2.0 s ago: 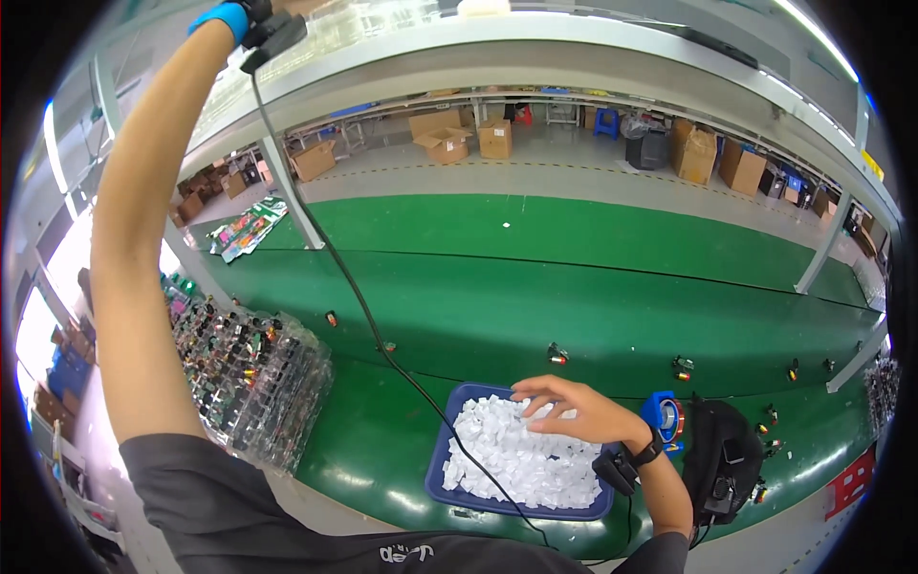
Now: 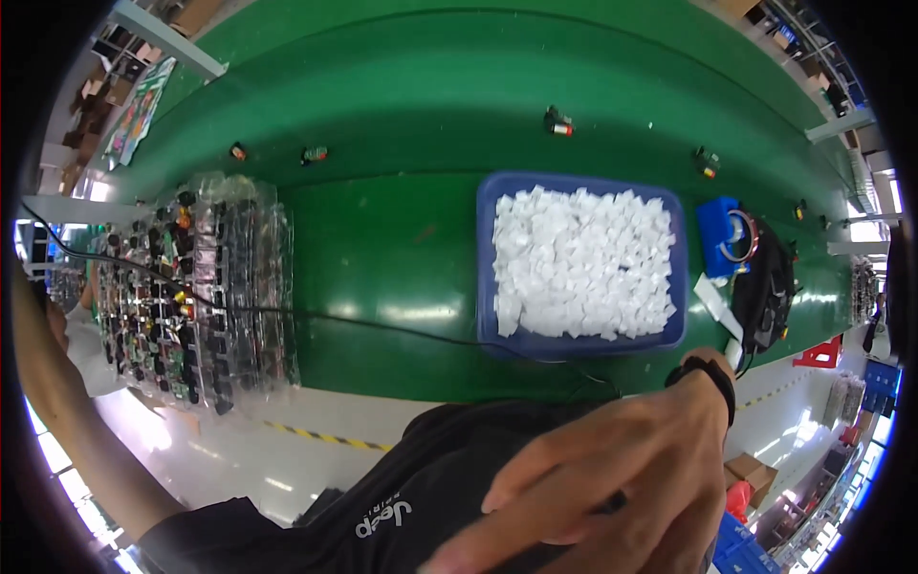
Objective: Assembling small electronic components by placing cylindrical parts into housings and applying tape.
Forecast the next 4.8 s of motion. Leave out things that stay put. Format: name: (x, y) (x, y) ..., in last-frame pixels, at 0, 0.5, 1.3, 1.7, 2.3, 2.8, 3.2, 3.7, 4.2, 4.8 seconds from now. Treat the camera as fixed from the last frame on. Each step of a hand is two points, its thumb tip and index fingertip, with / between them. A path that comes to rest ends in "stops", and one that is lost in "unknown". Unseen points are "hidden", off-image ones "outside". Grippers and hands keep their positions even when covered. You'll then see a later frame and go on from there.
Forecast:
handful of battery circuit assemblies: hidden hidden hidden hidden (175, 350) (171, 359) (332, 270) (390, 281) stops
right hand: outside (600, 369)/(576, 341) (643, 349)/(633, 338) (627, 347)/(617, 335) stops

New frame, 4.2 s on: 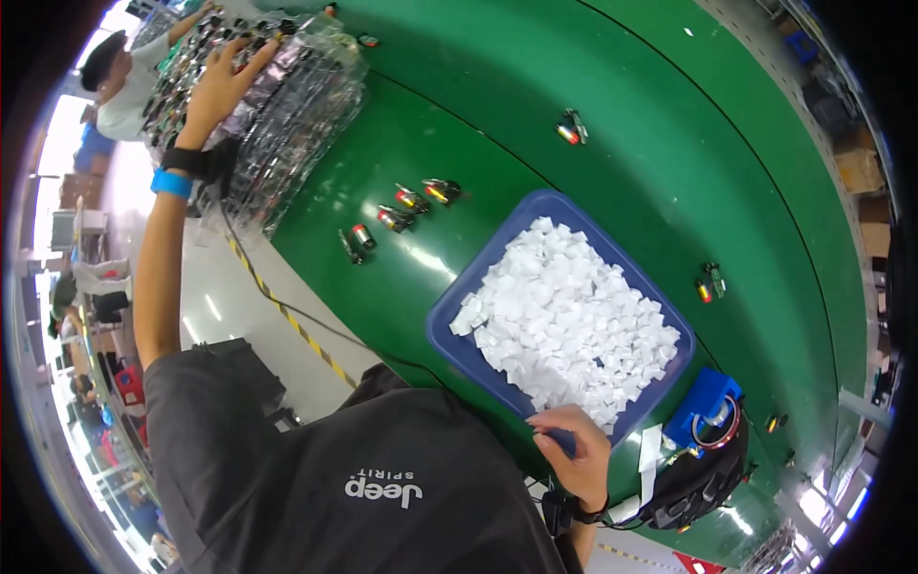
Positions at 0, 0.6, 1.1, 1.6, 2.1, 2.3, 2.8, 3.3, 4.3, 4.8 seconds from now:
circuit board with red-silver battery: (572, 128) (572, 128) (572, 128) (572, 128) (572, 128) (572, 128) (572, 128) (572, 128) (501, 79) (491, 212)
handful of battery circuit assemblies: hidden (240, 52) (376, 117) (367, 173) stops
handful of battery circuit assemblies: hidden hidden hidden hidden hidden hidden (267, 26) (263, 13) (451, 151) (451, 151)
left hand: (262, 66)/(256, 41) (250, 55)/(237, 57) (388, 130)/(357, 101) (330, 51)/(327, 29) (290, 15)/(267, 13) (289, 15)/(266, 21) (288, 21)/(262, 32) (288, 17)/(264, 23) (499, 75)/(481, 65) (302, 43)/(302, 35)

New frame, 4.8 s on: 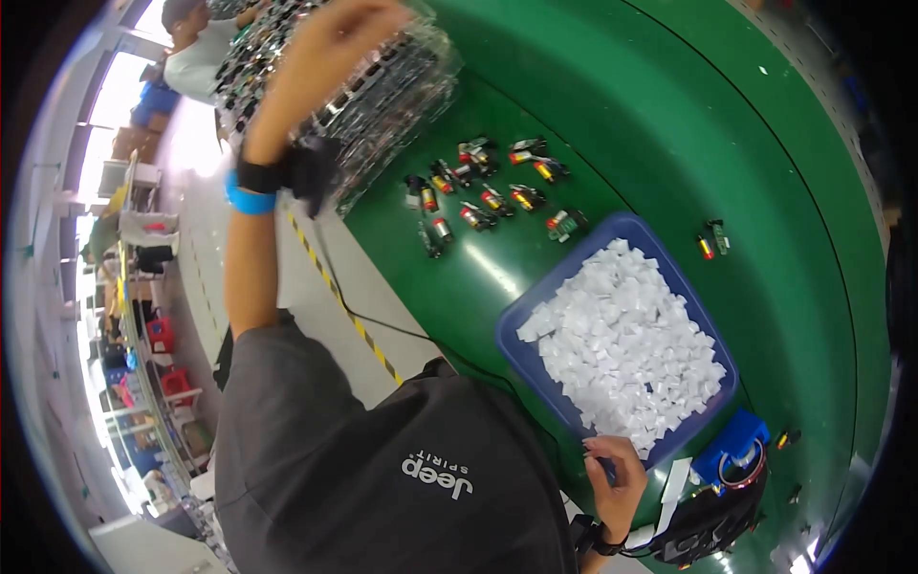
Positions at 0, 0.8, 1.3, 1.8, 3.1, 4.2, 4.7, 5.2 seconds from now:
handful of battery circuit assemblies: hidden hidden (253, 82) (244, 85) (233, 96) (499, 245) stops
handful of battery circuit assemblies: hidden hidden hidden hidden hidden hidden (227, 120) (277, 110)
left hand: (397, 31)/(393, 23) (262, 85)/(246, 77) (271, 78)/(254, 79) (266, 85)/(243, 82) (249, 82)/(238, 88) (327, 124)/(321, 106) (231, 117)/(230, 113) (265, 124)/(264, 113)
right hand: (590, 461)/(595, 444) (581, 447)/(584, 429) stops

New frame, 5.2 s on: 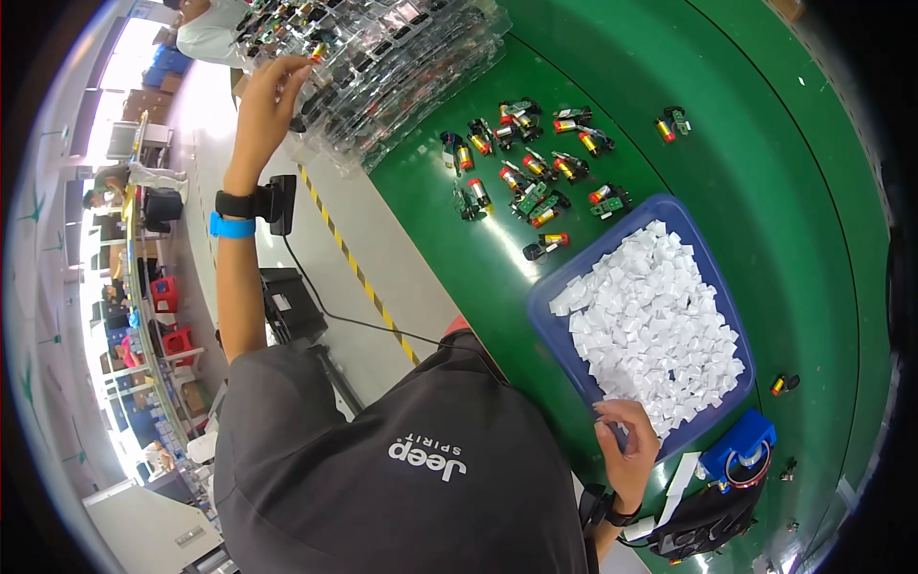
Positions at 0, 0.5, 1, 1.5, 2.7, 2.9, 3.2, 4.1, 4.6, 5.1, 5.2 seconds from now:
handful of battery circuit assemblies: (313, 56) (318, 29) (315, 23) hidden hidden hidden hidden hidden hidden hidden hidden
left hand: (298, 70)/(298, 59) (319, 32)/(316, 26) (330, 35)/(329, 11) (591, 81)/(611, 70) outside outside outside outside outside outside outside

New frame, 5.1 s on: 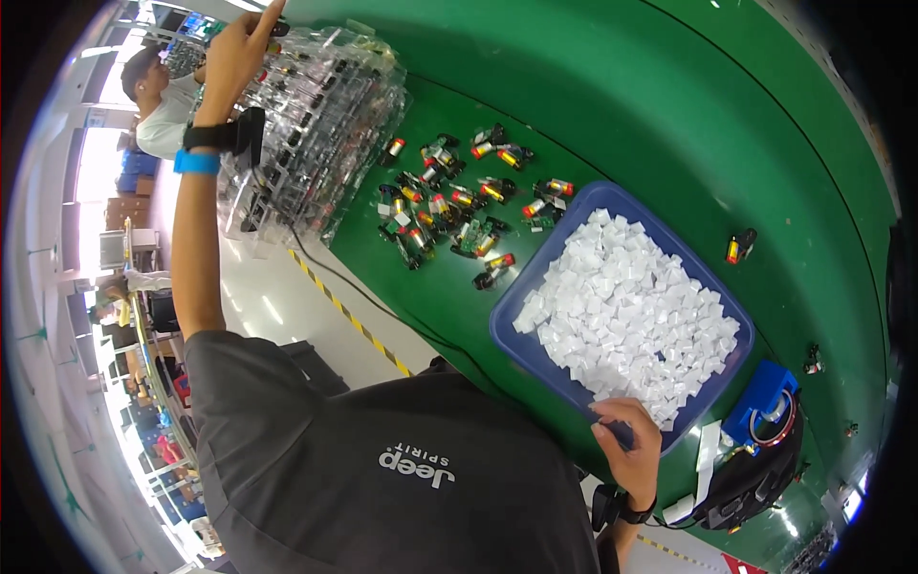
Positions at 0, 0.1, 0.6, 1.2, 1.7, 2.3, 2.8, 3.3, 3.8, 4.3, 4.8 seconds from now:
handful of battery circuit assemblies: (274, 34) (321, 25) (404, 98) (497, 200) (497, 200) hidden hidden hidden hidden hidden hidden
handful of battery circuit assemblies: hidden hidden hidden hidden (212, 113) (407, 223) (448, 288) stops
left hand: (327, 21)/(306, 28) (411, 38)/(380, 37) (504, 184)/(487, 140) (227, 110)/(212, 111) (225, 102)/(219, 114) (430, 243)/(401, 200) (434, 253)/(423, 204) (257, 57)/(245, 45) (273, 35)/(252, 48) (272, 35)/(264, 45) (236, 40)/(239, 40)
right hand: (597, 429)/(602, 409) (597, 427)/(602, 409) (608, 433)/(610, 415) (584, 415)/(584, 395) (579, 410)/(576, 388) (580, 422)/(582, 402) (590, 424)/(592, 406) (583, 419)/(588, 398) (576, 409)/(580, 387) stops

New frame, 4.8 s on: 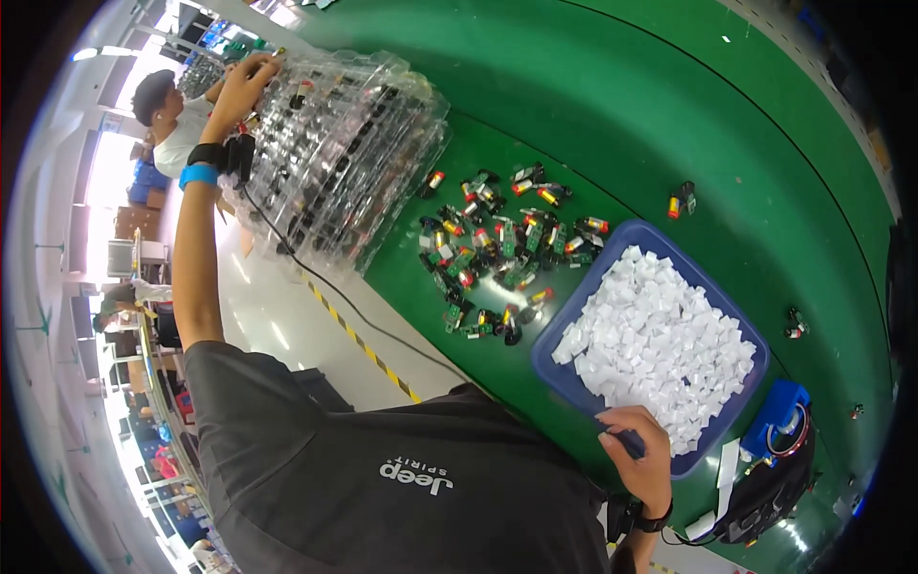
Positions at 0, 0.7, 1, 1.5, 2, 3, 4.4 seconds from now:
circuit board with yellow battery and black cap: (681, 201) (681, 201) (681, 201) (681, 201) (688, 230) (680, 367) (678, 380)
handful of battery circuit assemblies: (267, 62) (295, 64) (483, 137) hidden hidden hidden hidden
left hand: (275, 58)/(277, 59) (301, 66)/(293, 69) (469, 152)/(461, 112) (534, 152)/(528, 125) (683, 237)/(693, 216) (656, 370)/(673, 376) (661, 373)/(674, 362)
right hand: (607, 438)/(608, 419) (610, 457)/(614, 438) (604, 466)/(607, 449) (648, 497)/(658, 481) (690, 456)/(707, 440) (684, 388)/(699, 381) (673, 396)/(694, 372)

